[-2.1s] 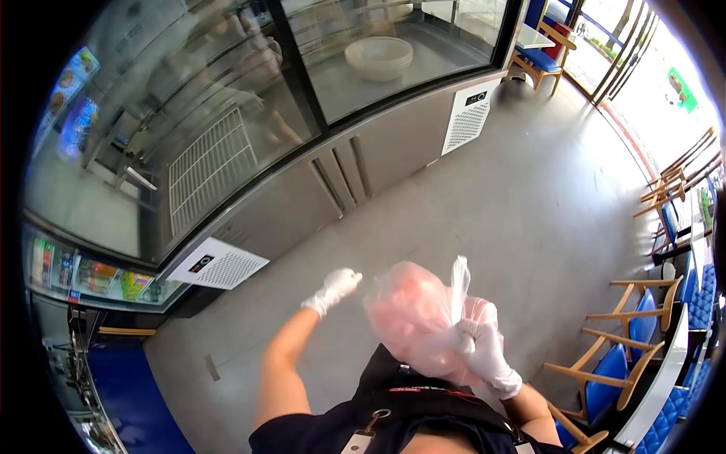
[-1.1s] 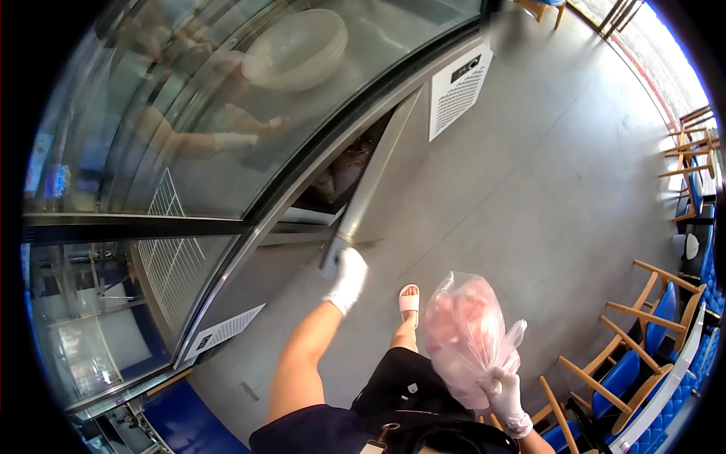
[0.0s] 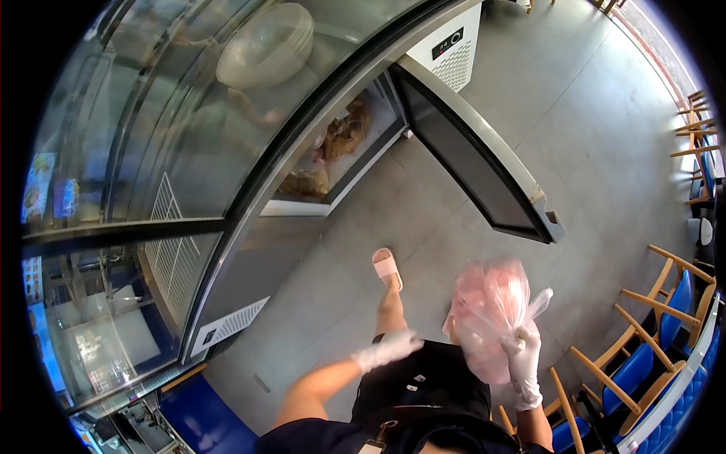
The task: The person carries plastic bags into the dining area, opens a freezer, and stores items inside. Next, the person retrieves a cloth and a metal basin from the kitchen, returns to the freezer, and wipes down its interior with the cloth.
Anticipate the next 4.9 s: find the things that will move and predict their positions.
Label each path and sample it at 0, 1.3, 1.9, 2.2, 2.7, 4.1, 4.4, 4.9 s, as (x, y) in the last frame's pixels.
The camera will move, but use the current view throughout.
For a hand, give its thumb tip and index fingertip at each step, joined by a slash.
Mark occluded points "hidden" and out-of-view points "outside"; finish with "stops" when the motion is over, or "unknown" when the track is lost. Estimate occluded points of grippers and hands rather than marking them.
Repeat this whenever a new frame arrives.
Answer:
large knotted plastic bag of pink meat: (490, 318) (408, 198) (414, 205) (420, 201) (420, 199) (420, 202) (418, 195) (414, 199)
clear labeled bag of yellow-brown food: (346, 131) (346, 131) (346, 131) (346, 131) (346, 131) (366, 135) (364, 130) (354, 155)
small plastic bag of pale pink meat: hidden (315, 131) (315, 131) (315, 131) (316, 123) (333, 138) stops
left hand: (421, 344)/(415, 345) (339, 173)/(338, 164) (319, 177)/(317, 171) (333, 161)/(327, 161) (317, 122)/(307, 119) (342, 165)/(346, 163) (343, 153)/(348, 153) (323, 186)/(327, 188)
right hand: (510, 342)/(511, 343) (412, 198)/(416, 199) (420, 207)/(422, 206) (424, 206)/(425, 205) (425, 208)/(427, 209) (423, 212)/(425, 212) (422, 209)/(424, 210) (421, 205)/(425, 208)

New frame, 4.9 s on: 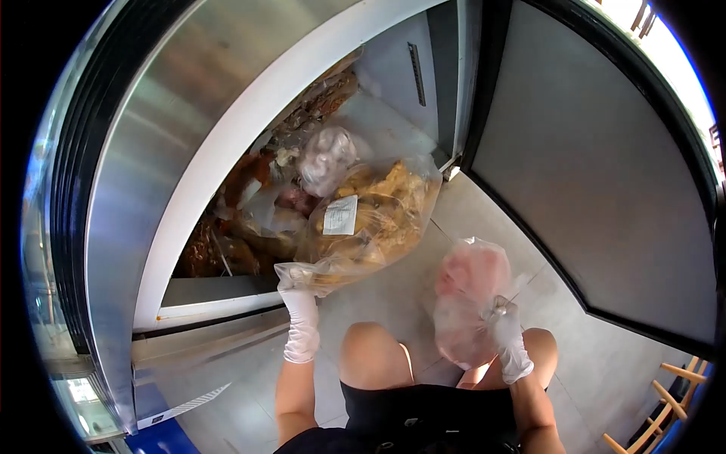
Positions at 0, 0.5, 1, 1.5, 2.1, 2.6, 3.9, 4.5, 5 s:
large knotted plastic bag of pink meat: (473, 301) (458, 243) (405, 172) (405, 168) (414, 167) (408, 154) (379, 129) (377, 130) (362, 137)
clear labeled bag of yellow-brown food: (369, 221) (356, 232) (333, 248) (341, 247) (344, 243) (347, 242) (343, 244) (340, 241) (332, 238)
left hand: (296, 267)/(305, 270) (296, 303)/(305, 304) (274, 310)/(288, 318) (282, 302)/(296, 310) (287, 305)/(291, 311) (289, 308)/(287, 309) (284, 307)/(283, 304) (288, 307)/(291, 309) (312, 312)/(316, 317)
right hand: (485, 313)/(493, 319) (467, 230)/(473, 231) (399, 126)/(402, 120) (411, 175)/(423, 137) (468, 199)/(444, 194) (436, 181)/(431, 181) (417, 145)/(440, 146) (377, 155)/(399, 129) (360, 302)/(314, 270)

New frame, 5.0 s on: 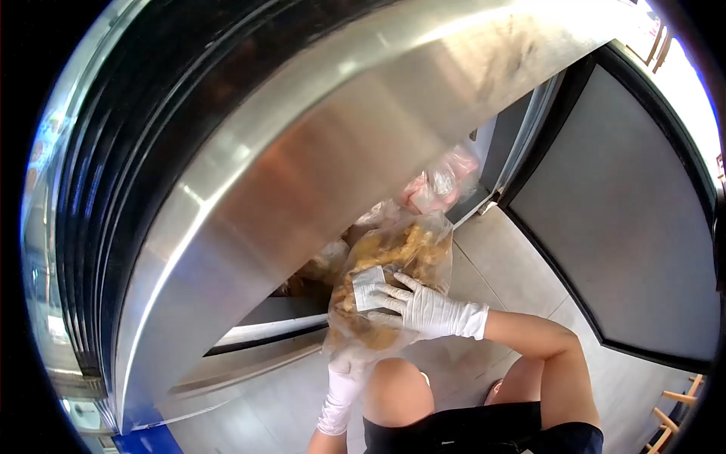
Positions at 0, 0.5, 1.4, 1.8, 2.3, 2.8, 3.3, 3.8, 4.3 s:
clear labeled bag of yellow-brown food: (391, 278) (386, 295) (490, 313) (514, 318) (507, 322) (505, 325) (503, 327) (503, 327) (509, 332)
small plastic bag of pale pink meat: (377, 213) (377, 213) (377, 213) (377, 213) (377, 213) (377, 213) (371, 188) (373, 191) (382, 194)
left hand: (366, 354)/(368, 359) (389, 370)/(394, 367) (464, 358)/(485, 326) (395, 287)/(390, 287) (397, 261)/(380, 244) (377, 245)/(367, 245) (386, 203)/(348, 199) (372, 198)/(353, 199) (368, 187)/(357, 182)
right hand: (412, 343)/(371, 311) (409, 336)/(372, 326) (494, 316)/(490, 326) (544, 306)/(538, 318) (553, 309)/(542, 323) (543, 317)/(535, 332) (540, 318)/(535, 335) (547, 322)/(538, 336) (540, 324)/(530, 335)

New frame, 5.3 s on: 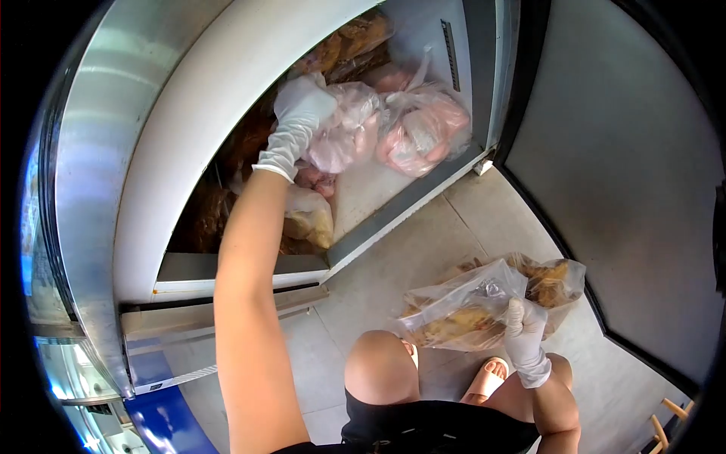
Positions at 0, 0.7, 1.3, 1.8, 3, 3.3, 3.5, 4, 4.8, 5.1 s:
clear labeled bag of yellow-brown food: (493, 303) (494, 301) (467, 306) (482, 293) (429, 260) (398, 246) (356, 202) (280, 185) (241, 175) (231, 172)
small plastic bag of pale pink meat: (341, 127) (398, 97) (386, 99) (379, 105) stops
left hand: (332, 93)/(321, 93) (374, 93)/(351, 89) (388, 119)/(346, 106) (458, 319)/(460, 254) (444, 312)/(450, 297) (412, 312)/(426, 294) (359, 279)/(359, 266) (205, 230)/(196, 219) (222, 172)/(223, 172) (225, 176)/(201, 172)
right hand: (511, 300)/(506, 315) (506, 301)/(499, 313) (498, 298)/(494, 316) (505, 280)/(497, 300) (552, 252)/(542, 261) (507, 268)/(494, 271) (484, 256)/(462, 252) (372, 150)/(362, 143) (190, 172)/(195, 156) (256, 164)/(264, 147)

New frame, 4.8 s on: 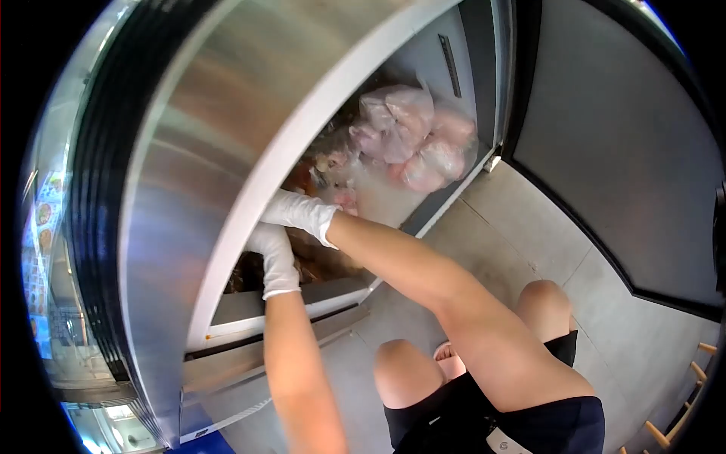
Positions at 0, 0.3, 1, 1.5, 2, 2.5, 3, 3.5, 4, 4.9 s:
clear labeled bag of yellow-brown food: (278, 206) (264, 205) (268, 201) (272, 209) (273, 214) (274, 219) (276, 223) (269, 233) hidden hidden
left hand: (253, 208)/(253, 207) (260, 210)/(233, 209) (253, 196)/(230, 184) (259, 223)/(258, 203) (430, 388)/(430, 383) (427, 372)/(424, 364) (453, 383)/(450, 377) (443, 395)/(440, 388) (472, 382)/(469, 375) (476, 385)/(469, 377)
right hand: (228, 208)/(226, 194) (294, 193)/(295, 177) (367, 218)/(365, 213) (303, 164)/(318, 158) (242, 206)/(247, 190) (235, 215)/(239, 199) (267, 198)/(273, 188) (258, 223)/(252, 205) (229, 254)/(226, 242) (255, 245)/(261, 221)

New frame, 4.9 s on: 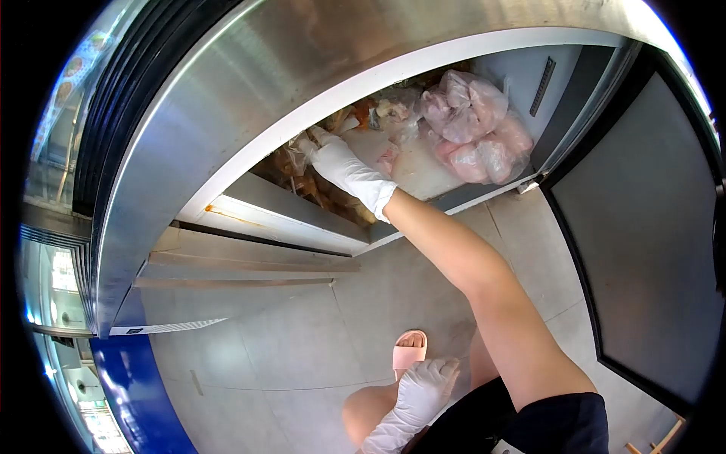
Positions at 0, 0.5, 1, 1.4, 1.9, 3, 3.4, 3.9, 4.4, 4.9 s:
stainless steel freezer door: (633, 233) (633, 233) (655, 253) (674, 313) outside hidden hidden hidden hidden hidden
left hand: (455, 373)/(453, 362) (459, 345)/(459, 325) (462, 385)/(463, 362) outside outside unknown
right hand: (299, 142)/(312, 125) (569, 194)/(558, 176) unknown

